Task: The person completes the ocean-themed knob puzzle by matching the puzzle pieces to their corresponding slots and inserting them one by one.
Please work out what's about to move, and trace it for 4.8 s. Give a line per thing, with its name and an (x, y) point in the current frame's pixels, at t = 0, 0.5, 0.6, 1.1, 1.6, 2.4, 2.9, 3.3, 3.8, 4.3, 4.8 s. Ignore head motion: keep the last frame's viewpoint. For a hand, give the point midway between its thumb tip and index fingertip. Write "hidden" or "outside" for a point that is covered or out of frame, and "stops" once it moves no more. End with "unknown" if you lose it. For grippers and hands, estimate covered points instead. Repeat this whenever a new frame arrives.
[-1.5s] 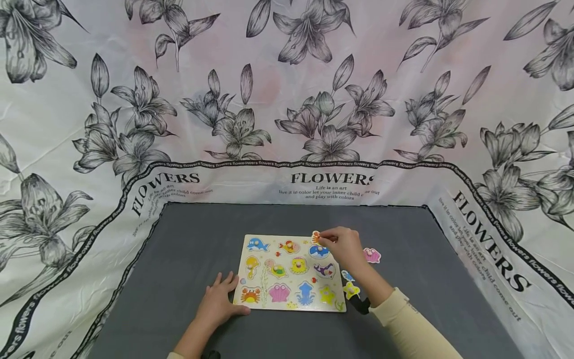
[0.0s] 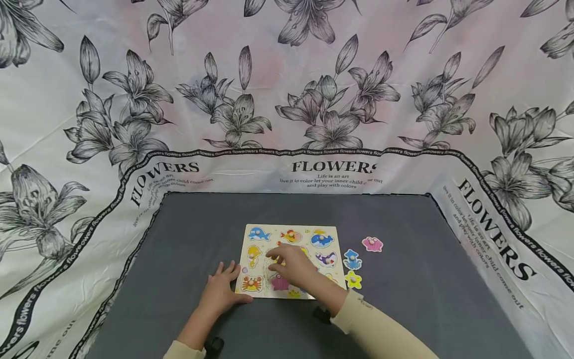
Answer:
pink octopus puzzle piece: (372, 243) (372, 243) (372, 243) (371, 244) (371, 244) (277, 281) stops
blue squid puzzle piece: (352, 259) (352, 259) (352, 259) (352, 259) (352, 259) (352, 259) (352, 259) (352, 259) (351, 259) (352, 257) (310, 278)
right hand: (272, 262) (320, 245) (327, 243) (361, 231) (374, 239) (280, 276) (280, 279) (298, 260) (355, 256) (354, 253) (315, 271)

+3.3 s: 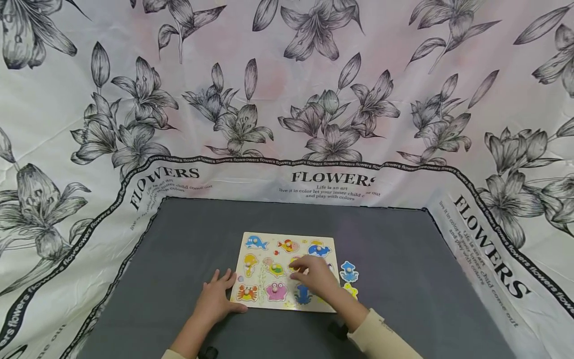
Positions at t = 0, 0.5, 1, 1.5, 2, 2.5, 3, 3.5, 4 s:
blue squid puzzle piece: (349, 271) (348, 271) (348, 269) (307, 289) (301, 294) stops
yellow starfish puzzle piece: (351, 291) (351, 291) (351, 291) (351, 291) (351, 291) (349, 291) (347, 291) (336, 292) (324, 295)
right hand: (295, 270) (351, 268) (351, 265) (311, 282) (304, 290) (328, 279) (349, 290) (339, 288) (324, 295)

